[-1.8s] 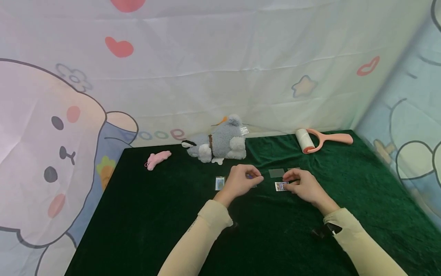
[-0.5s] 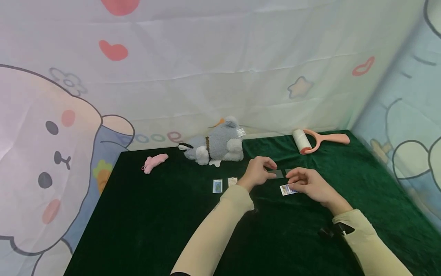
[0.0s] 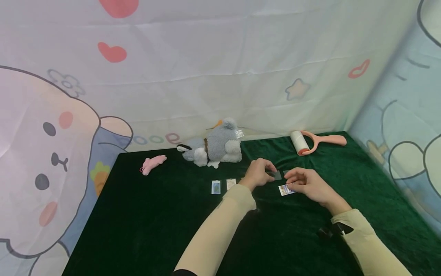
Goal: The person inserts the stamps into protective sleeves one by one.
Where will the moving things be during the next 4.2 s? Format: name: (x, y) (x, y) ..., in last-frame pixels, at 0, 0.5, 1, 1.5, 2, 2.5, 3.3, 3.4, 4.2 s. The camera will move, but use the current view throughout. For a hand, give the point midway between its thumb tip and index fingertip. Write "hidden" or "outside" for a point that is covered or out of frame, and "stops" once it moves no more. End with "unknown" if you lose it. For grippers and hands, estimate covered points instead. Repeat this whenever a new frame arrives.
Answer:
blue and white stamp: (287, 189) (286, 187) (284, 182) (278, 179) (268, 171) (264, 168) (261, 170) stops
clear plastic sleeve: (275, 176) (275, 176) (265, 172) (256, 174) (250, 174) (248, 176) stops
left hand: (271, 173) (271, 173) (263, 169) (254, 166) (247, 170) (244, 172) stops
right hand: (281, 178) (282, 178) (279, 177) (274, 174) (266, 168) (262, 165) (259, 167) stops

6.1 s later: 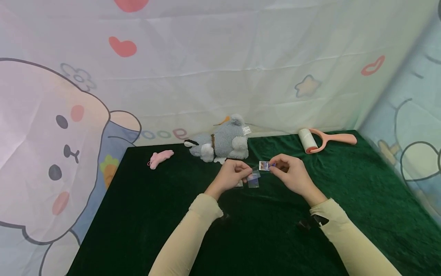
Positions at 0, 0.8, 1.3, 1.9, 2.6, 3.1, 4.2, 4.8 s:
blue and white stamp: (266, 166) (266, 166) (265, 166) (264, 167) (261, 170) (262, 171) stops

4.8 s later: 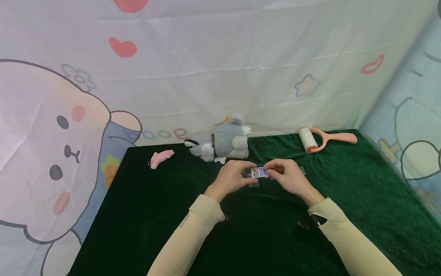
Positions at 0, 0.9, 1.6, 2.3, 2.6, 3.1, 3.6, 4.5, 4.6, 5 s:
blue and white stamp: (259, 172) (256, 175) (263, 177) (268, 177) stops
clear plastic sleeve: (256, 173) (255, 175) (262, 178) (268, 177) stops
left hand: (254, 172) (258, 173) (258, 172) (259, 170) (260, 171) (257, 172) (258, 172) (271, 171) (272, 171) (279, 172)
right hand: (261, 168) (258, 167) (261, 168) (270, 165) (269, 165) (269, 165) (270, 165) (295, 173) (296, 175) (296, 177)

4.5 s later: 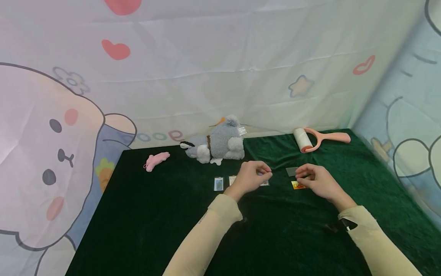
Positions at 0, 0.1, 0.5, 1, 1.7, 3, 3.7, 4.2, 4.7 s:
yellow and orange stamp: (298, 185) (298, 185) (298, 185) (300, 186) (301, 188) (303, 187) (301, 182) (293, 176) (282, 171)
clear plastic sleeve: (291, 172) (291, 172) (291, 172) (291, 172) (291, 172) (293, 172) (290, 165) (273, 166) (259, 165)
left hand: (267, 171) (268, 171) (274, 172) (279, 168) (287, 165) (284, 168) (283, 161) (270, 163) (255, 162)
right hand: (290, 173) (292, 175) (292, 177) (292, 178) (293, 179) (296, 176) (295, 175) (288, 172) (278, 167)

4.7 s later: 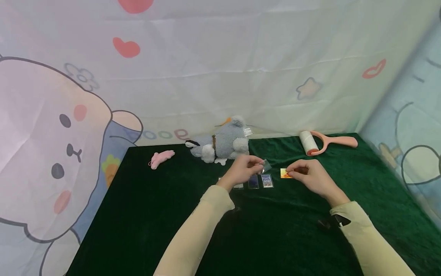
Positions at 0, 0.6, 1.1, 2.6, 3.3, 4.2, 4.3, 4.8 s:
yellow and orange stamp: (287, 173) (275, 167) (270, 166) (270, 166) (271, 166) (266, 167) stops
clear plastic sleeve: (264, 166) (255, 169) stops
left hand: (259, 164) (252, 166) (252, 169) (254, 169) (253, 167) (255, 168) stops
right hand: (282, 169) (270, 164) (267, 162) (266, 165) (266, 164) (263, 165) stops

